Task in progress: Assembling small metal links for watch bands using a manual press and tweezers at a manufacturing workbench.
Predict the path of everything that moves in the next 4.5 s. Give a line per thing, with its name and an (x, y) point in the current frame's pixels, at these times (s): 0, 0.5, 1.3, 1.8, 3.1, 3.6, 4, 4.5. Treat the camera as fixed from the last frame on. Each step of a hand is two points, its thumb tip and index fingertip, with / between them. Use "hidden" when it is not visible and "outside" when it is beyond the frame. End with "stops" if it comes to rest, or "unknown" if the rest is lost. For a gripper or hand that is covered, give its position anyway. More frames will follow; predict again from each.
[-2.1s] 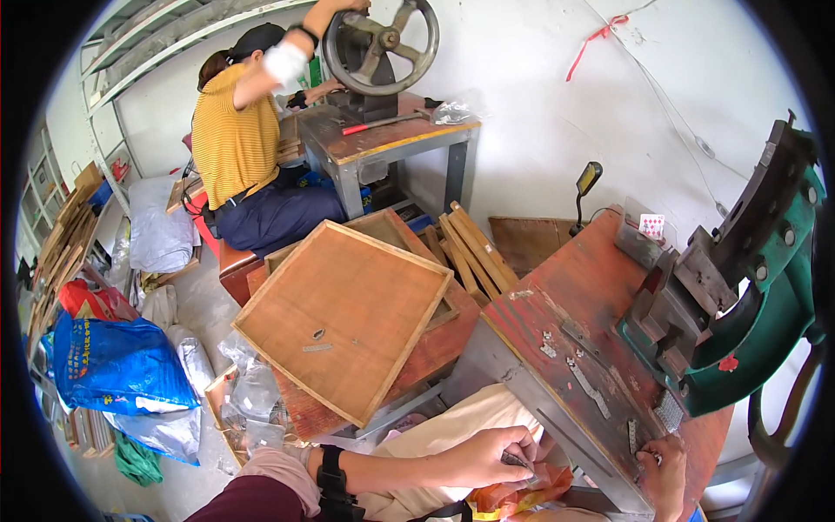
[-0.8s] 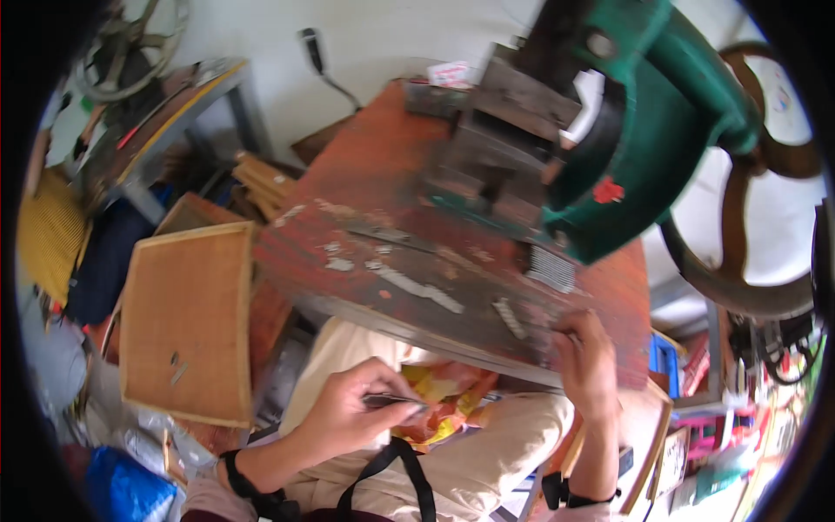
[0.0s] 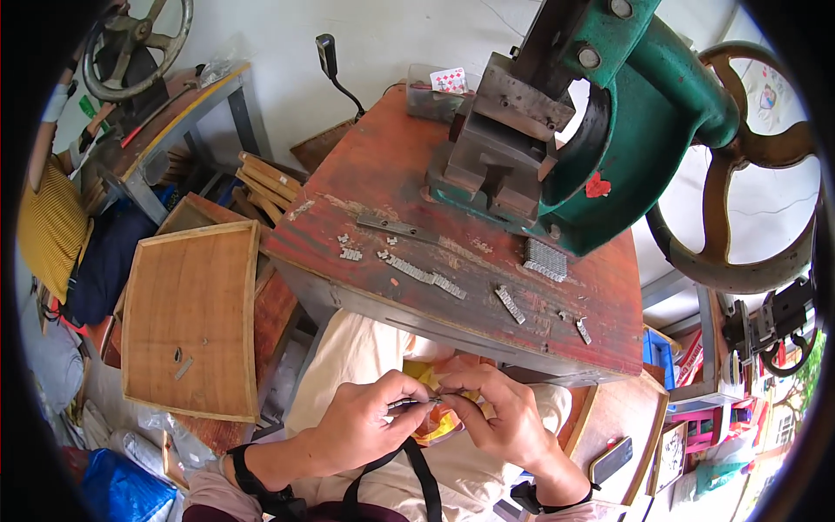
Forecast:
silver metal watch band: (412, 403) (411, 400) (427, 390) (426, 381) (458, 394) (475, 388) (465, 386) (462, 385)
left hand: (428, 410)/(417, 394) (428, 406)/(417, 388) (429, 393)/(420, 362) (439, 388)/(431, 353) (453, 395)/(451, 374) (480, 387)/(472, 370) (481, 390)/(468, 373) (476, 389)/(465, 374)
right hand: (454, 399)/(449, 378) (446, 407)/(441, 384) (451, 404)/(454, 376) (457, 400)/(462, 377) (482, 407)/(470, 395) (484, 405)/(490, 381) (479, 407)/(490, 388) (476, 403)/(489, 390)

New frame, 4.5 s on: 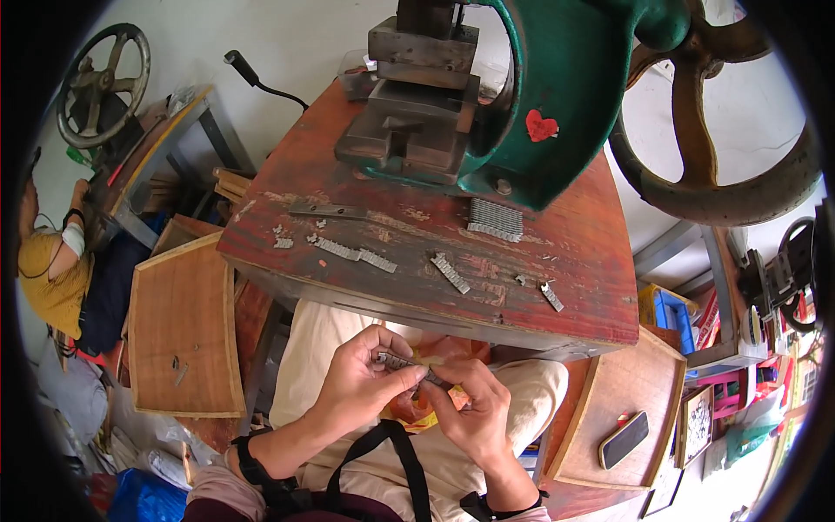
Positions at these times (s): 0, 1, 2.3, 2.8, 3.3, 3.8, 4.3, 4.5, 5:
silver metal watch band: (407, 367) (399, 358) (391, 382) (402, 389) (405, 382) (410, 371) (411, 374) (419, 366) (420, 371)
left hand: (421, 371)/(408, 355) (418, 368)/(411, 343) (405, 393)/(401, 366) (417, 401)/(412, 372) (419, 393)/(414, 368) (423, 375)/(418, 348) (427, 371)/(417, 347) (435, 370)/(434, 344) (425, 370)/(424, 351)
right hand: (428, 387)/(438, 371) (426, 376)/(430, 360) (420, 401)/(418, 385) (433, 393)/(435, 385) (432, 396)/(436, 382) (441, 386)/(446, 365) (442, 377)/(451, 355) (452, 386)/(469, 358) (456, 382)/(455, 356)

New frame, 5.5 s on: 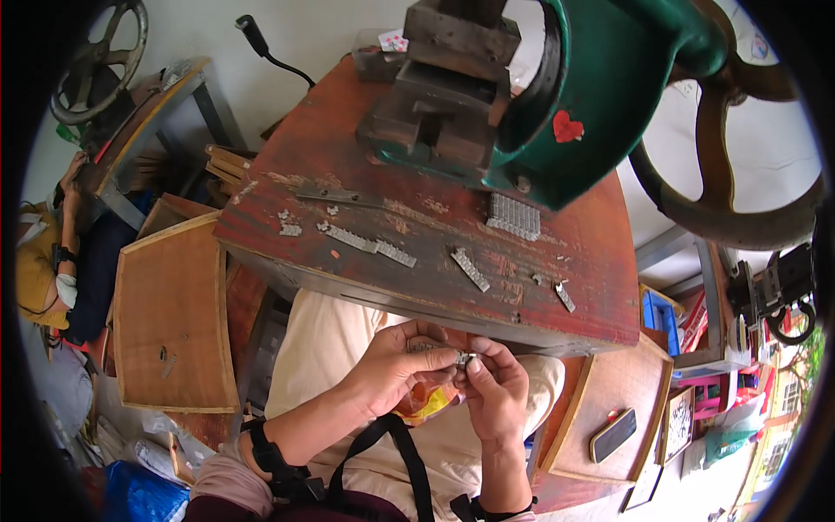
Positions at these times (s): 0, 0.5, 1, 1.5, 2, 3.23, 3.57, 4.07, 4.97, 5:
silver metal watch band: (441, 352) (396, 347) (305, 279) (327, 277) (333, 281) (307, 269) (310, 255) (300, 243) (284, 244) (283, 239)
flat dark steel bar: (338, 197) (338, 197) (345, 196) (349, 189) (378, 236) hidden (427, 231) stops
left hand: (446, 352)/(443, 336) (396, 352)/(403, 332) (317, 277)/(301, 258) (342, 277)/(320, 256) (351, 281)/(327, 261) (308, 275)/(292, 253) (315, 255)/(301, 241) (307, 241)/(293, 228) (282, 249)/(274, 233) (280, 250)/(274, 234)
right hand: (472, 365)/(470, 342) (440, 352)/(435, 346) (374, 203)/(366, 185) (375, 212)/(367, 186) (361, 255)/(383, 224) (330, 296)/(340, 260) (423, 256)/(432, 216) (479, 378)/(496, 365) (419, 334)/(412, 334) (412, 329)/(405, 329)

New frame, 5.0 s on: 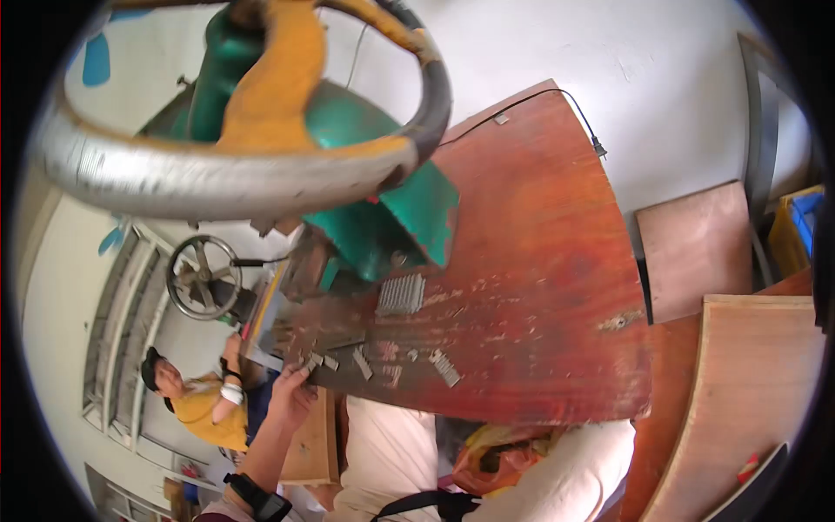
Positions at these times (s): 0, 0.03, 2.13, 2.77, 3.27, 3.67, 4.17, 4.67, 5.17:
silver metal watch band: (305, 369) (305, 367) (328, 369) (324, 375) (329, 373) (324, 377) (325, 383) stops
flat dark steel bar: (343, 343) (343, 343) (343, 343) (343, 343) (343, 343) (353, 336) (284, 349) (268, 359) (279, 355)
red-handled hammer: hidden hidden (359, 490) (219, 419) hidden hidden hidden hidden hidden
left hand: (299, 373)/(300, 364) (300, 374)/(301, 364) (330, 368)/(328, 360) (326, 371)/(326, 365) (328, 374)/(329, 367) (327, 376)/(321, 366) (331, 384)/(318, 372) stops
right hand: (543, 401)/(536, 403) (535, 399)/(528, 400) (352, 514)/(345, 498) (230, 434)/(230, 434) (257, 407)/(239, 387) (363, 341)/(352, 325) (288, 357)/(287, 342) (279, 363)/(271, 348) (287, 363)/(283, 348)

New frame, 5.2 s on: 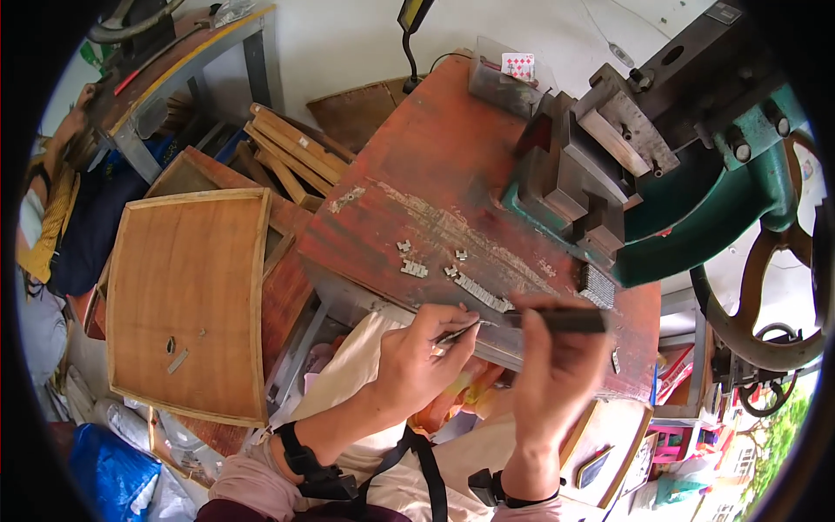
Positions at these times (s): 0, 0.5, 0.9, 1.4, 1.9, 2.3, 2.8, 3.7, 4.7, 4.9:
silver metal watch band: (455, 334) (455, 341) (457, 334) (468, 347) (516, 397) (524, 418) hidden hidden hidden hidden
flat dark steel bar: (556, 320) (523, 326) (552, 320) (633, 350) (641, 338) (633, 334) (632, 333) (631, 326) (634, 335) (634, 335)
silver metal watch band: (171, 345) (171, 345) (171, 345) (171, 345) (171, 345) (171, 345) (171, 345) (171, 345) (163, 339) (207, 343)
left hand: (471, 334)/(456, 317) (471, 337)/(457, 320) (469, 335)/(457, 318) (434, 310)/(460, 318) (461, 328)/(505, 365) (512, 410)/(520, 399) (446, 406)/(446, 401) (441, 405)/(444, 381) (172, 338)/(171, 334) (212, 348)/(222, 346)
right hand: (525, 321)/(552, 306) (509, 319)/(524, 309) (525, 319)/(538, 309) (626, 347)/(634, 335) (639, 344)/(646, 332) (635, 345)/(642, 331) (635, 345)/(642, 331) (634, 337)/(638, 331) (657, 378)/(658, 377) (611, 406)/(613, 392)

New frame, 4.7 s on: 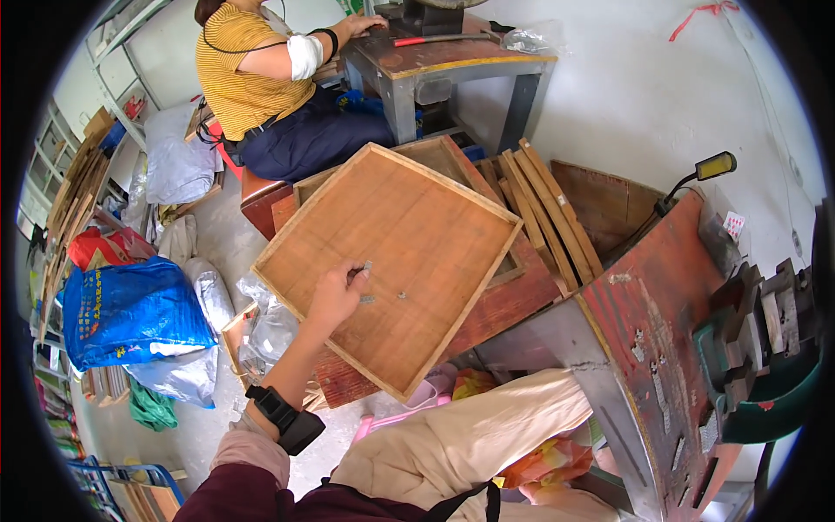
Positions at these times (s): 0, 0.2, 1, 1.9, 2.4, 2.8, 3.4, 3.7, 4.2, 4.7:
silver metal watch band: (356, 271) (424, 306) (569, 474) (574, 486) (561, 479) (550, 473) (562, 479) (568, 484) (569, 481) (561, 481)
left hand: (366, 276)/(364, 273) (426, 314)/(432, 317) (563, 462)/(572, 461) (572, 484)/(578, 469) (556, 487)/(578, 455) (551, 480)/(566, 443) (558, 485)/(571, 452) (567, 491)/(586, 457) (572, 491)/(587, 459) (559, 493)/(568, 462)
right hand: outside (673, 519)/(677, 512) (586, 490)/(594, 478) (586, 500)/(596, 488) (569, 493)/(584, 484) (554, 494)/(571, 481) (594, 499)/(602, 492) (577, 503)/(591, 490) (574, 496)/(590, 486) (598, 487)/(616, 475)

